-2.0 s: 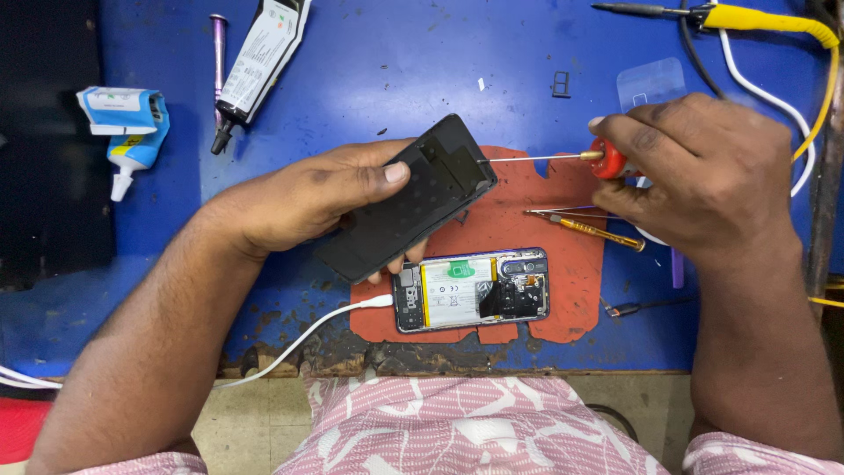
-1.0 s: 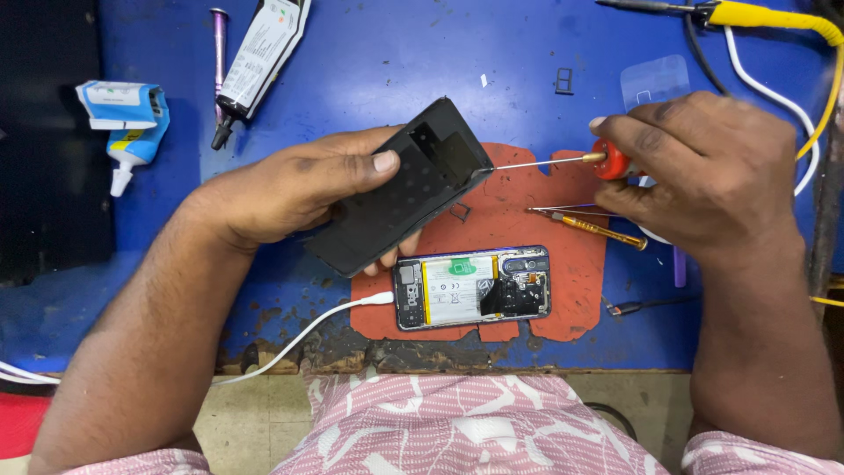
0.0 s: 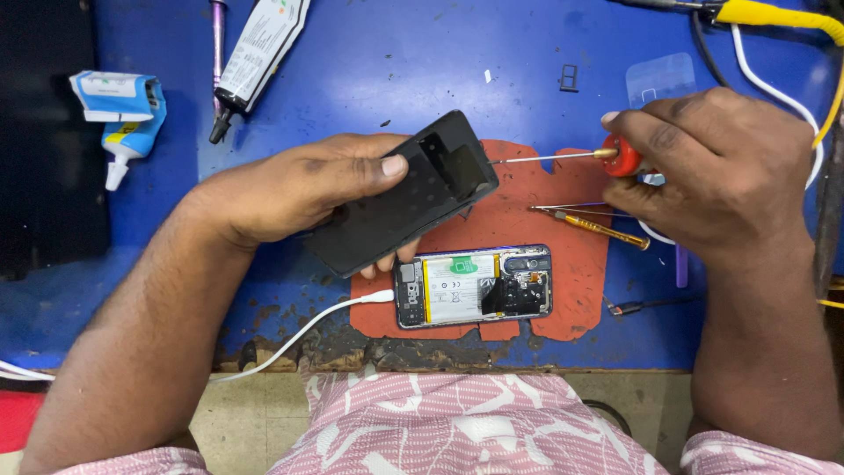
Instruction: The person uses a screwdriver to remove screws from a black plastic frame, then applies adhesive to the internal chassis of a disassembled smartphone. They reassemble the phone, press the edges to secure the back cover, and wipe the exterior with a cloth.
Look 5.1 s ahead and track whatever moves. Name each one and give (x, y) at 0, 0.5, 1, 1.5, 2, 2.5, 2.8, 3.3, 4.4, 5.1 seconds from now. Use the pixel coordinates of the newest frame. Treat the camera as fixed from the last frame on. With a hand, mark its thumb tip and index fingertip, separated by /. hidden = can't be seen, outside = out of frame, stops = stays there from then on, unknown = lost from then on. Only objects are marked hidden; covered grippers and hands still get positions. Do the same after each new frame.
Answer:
black phone back cover: (402, 194) (403, 189) (403, 189) (403, 188) (398, 153) (400, 189) (392, 202) (398, 203) (396, 194) (398, 192)
red rotary tool with long metal bit: (620, 154) (619, 156) (620, 158) (621, 160) (603, 172) (604, 167) (584, 175) (570, 181) (537, 195) (522, 201)
left hand: (403, 162)/(439, 198) (402, 158)/(433, 193) (398, 157)/(435, 190) (397, 154)/(434, 185) (368, 125)/(421, 140) (389, 162)/(422, 206) (399, 173)/(417, 230) (406, 174)/(421, 233) (399, 161)/(426, 207) (398, 159)/(434, 193)
right hand: (611, 165)/(622, 128) (616, 161)/(614, 125) (612, 166)/(613, 129) (615, 168)/(614, 130) (596, 183)/(610, 148) (606, 180)/(600, 139) (570, 168)/(579, 152) (559, 179)/(563, 154) (533, 204)/(529, 162) (520, 211)/(511, 170)

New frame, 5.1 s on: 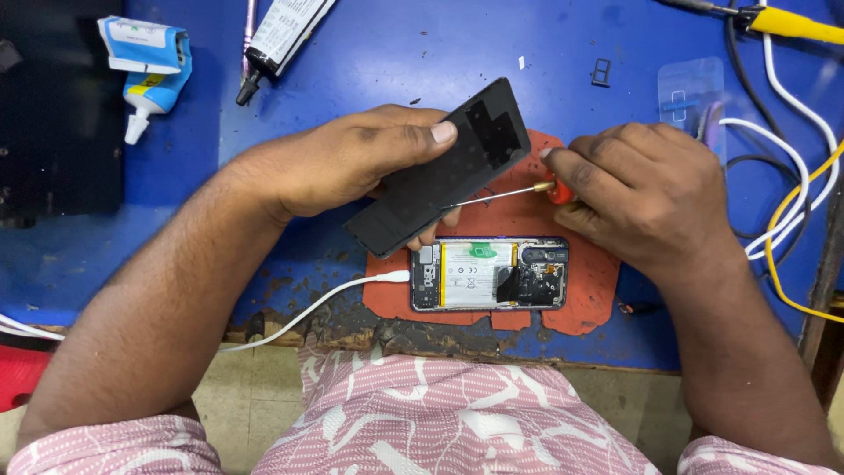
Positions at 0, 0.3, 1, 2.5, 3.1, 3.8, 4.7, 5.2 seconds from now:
black phone back cover: (439, 168) (439, 162) (445, 161) (435, 75) (395, 41) (390, 39) (378, 29) (369, 22)
red rotary tool with long metal bit: (559, 189) (550, 191) (567, 185) (605, 161) (604, 136) (598, 140) (602, 145) (595, 152)
left hand: (447, 132)/(472, 173) (448, 127)/(464, 174) (446, 118)/(470, 167) (390, 20)/(466, 84) (448, 124)/outside (445, 121)/outside (440, 109)/outside (439, 96)/outside
right hand: (554, 200)/(554, 156) (550, 205)/(549, 163) (556, 193)/(562, 152) (595, 178)/(600, 127) (587, 155)/(609, 103) (588, 156)/(608, 106) (587, 159)/(610, 111) (580, 168)/(603, 117)

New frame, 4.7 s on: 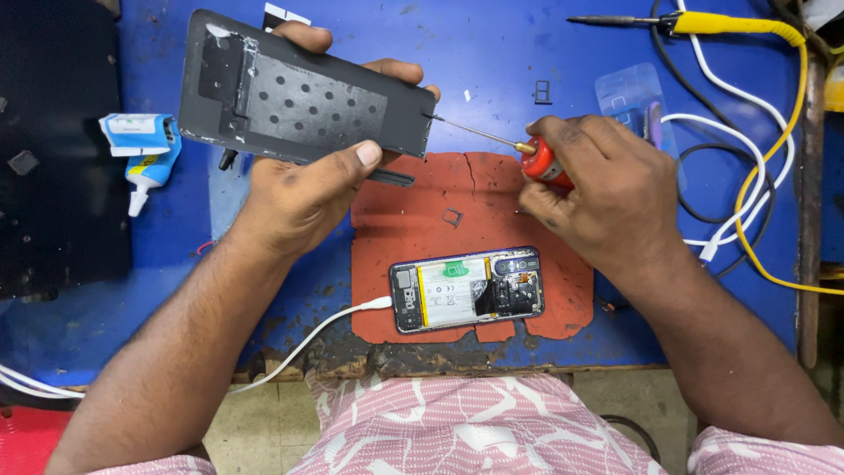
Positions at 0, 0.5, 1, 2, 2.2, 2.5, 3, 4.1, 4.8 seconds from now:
black phone back cover: (306, 95) (297, 91) (301, 90) (315, 105) (318, 107) (315, 108) (297, 99) (322, 110) (287, 92)
red rotary tool with long metal bit: (541, 160) (535, 167) (530, 173) (535, 169) (534, 169) (524, 174) (529, 175) (515, 195) (524, 185)
left hand: (373, 152)/(325, 36) (370, 142)/(313, 36) (375, 142)/(315, 39) (398, 170)/(323, 44) (399, 174)/(328, 57) (397, 176)/(324, 63) (382, 177)/(309, 44) (370, 215)/(353, 48) (343, 189)/(304, 25)
right hand: (532, 174)/(539, 129) (527, 183)/(533, 135) (519, 194)/(526, 145) (522, 187)/(531, 140) (521, 185)/(529, 140) (512, 190)/(519, 145) (517, 191)/(525, 146) (515, 206)/(507, 164) (514, 194)/(516, 152)

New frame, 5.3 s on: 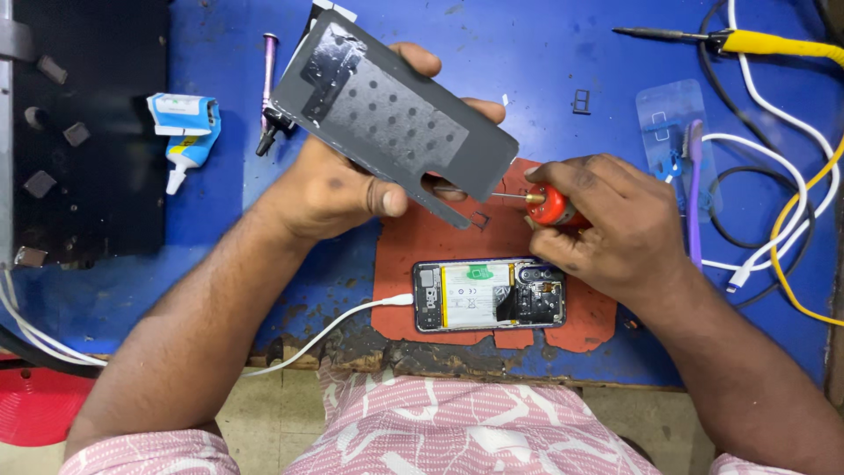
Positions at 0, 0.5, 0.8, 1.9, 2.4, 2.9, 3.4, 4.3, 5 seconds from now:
black phone back cover: (392, 119) (398, 128) (398, 128) (368, 108) (344, 95) (344, 96) (351, 105) (348, 113) (367, 124)
red rotary tool with long metal bit: (549, 205) (543, 212) (545, 214) (561, 209) (582, 185) (577, 182) (561, 190) (560, 194) (540, 202)
left hand: (398, 205)/(431, 66) (402, 219)/(442, 73) (394, 221)/(439, 74) (382, 213)/(411, 40) (414, 185)/(358, 44) (428, 179)/(358, 45) (432, 182)/(365, 55) (433, 185)/(366, 62) (431, 211)/(383, 80)
right hand: (544, 218)/(543, 172) (540, 222)/(538, 177) (544, 224)/(537, 182) (562, 214)/(556, 179) (571, 193)/(580, 154) (564, 196)/(583, 156) (557, 203)/(566, 157) (551, 205)/(561, 160) (536, 209)/(541, 170)

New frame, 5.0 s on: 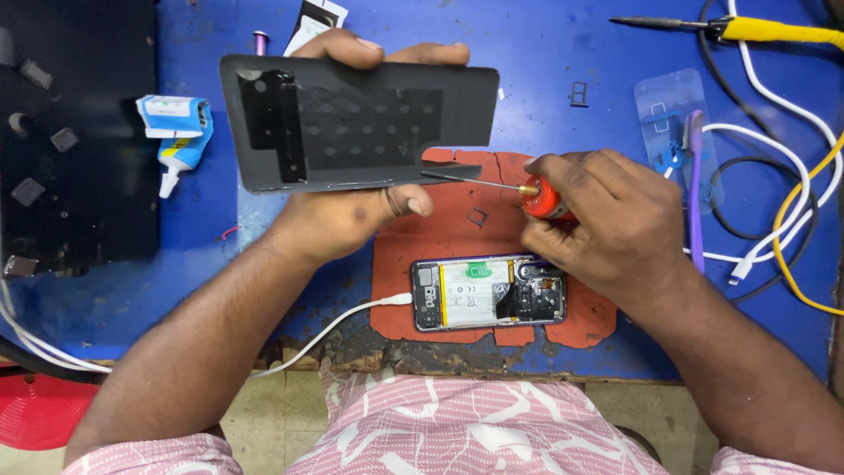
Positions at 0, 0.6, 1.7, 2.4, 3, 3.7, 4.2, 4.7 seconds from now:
black phone back cover: (359, 123) (391, 141) (457, 163) (451, 106) (431, 93) (433, 101) (428, 101) (417, 98)
red rotary tool with long metal bit: (541, 198) (528, 211) (599, 195) (610, 156) (582, 164) (578, 165) (567, 171) (557, 181)
left hand: (426, 211)/(374, 76) (451, 226)/(410, 101) (474, 212)/(441, 77) (451, 156)/(462, 93) (435, 146)/(442, 78) (432, 149)/(449, 92) (426, 148)/(439, 92) (419, 141)/(429, 85)
right hand: (536, 205)/(540, 165) (525, 226)/(529, 178) (583, 218)/(563, 172) (573, 172)/(596, 127) (572, 176)/(583, 138) (571, 177)/(577, 134) (559, 192)/(573, 150) (546, 202)/(555, 151)

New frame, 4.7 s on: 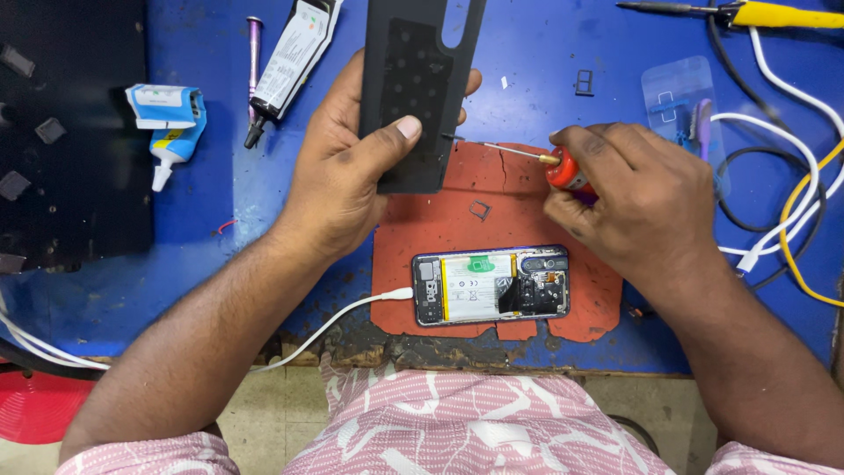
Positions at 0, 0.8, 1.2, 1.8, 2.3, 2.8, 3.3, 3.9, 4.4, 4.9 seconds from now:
black phone back cover: (415, 82) (402, 75) (394, 72) (376, 68) (363, 83) (359, 110) (356, 114) (348, 114) (338, 108) (355, 106)
red rotary tool with long metal bit: (563, 169) (550, 182) (546, 187) (568, 176) (576, 169) (553, 169) (574, 164) stops
left hand: (418, 127)/(429, 68) (404, 113)/(412, 36) (398, 107)/(399, 26) (373, 82)/outside (412, 187)/(403, 40) (451, 189)/(374, 51) (454, 194)/(364, 49) (451, 189)/(351, 40) (436, 181)/(331, 32) (445, 181)/(369, 31)
right hand: (551, 190)/(561, 137) (546, 210)/(549, 151) (543, 213)/(543, 159) (553, 193)/(561, 142) (556, 179)/(567, 133) (543, 192)/(554, 140) (572, 180)/(579, 134) (561, 176)/(569, 130) (565, 185)/(578, 140) (558, 178)/(569, 132)

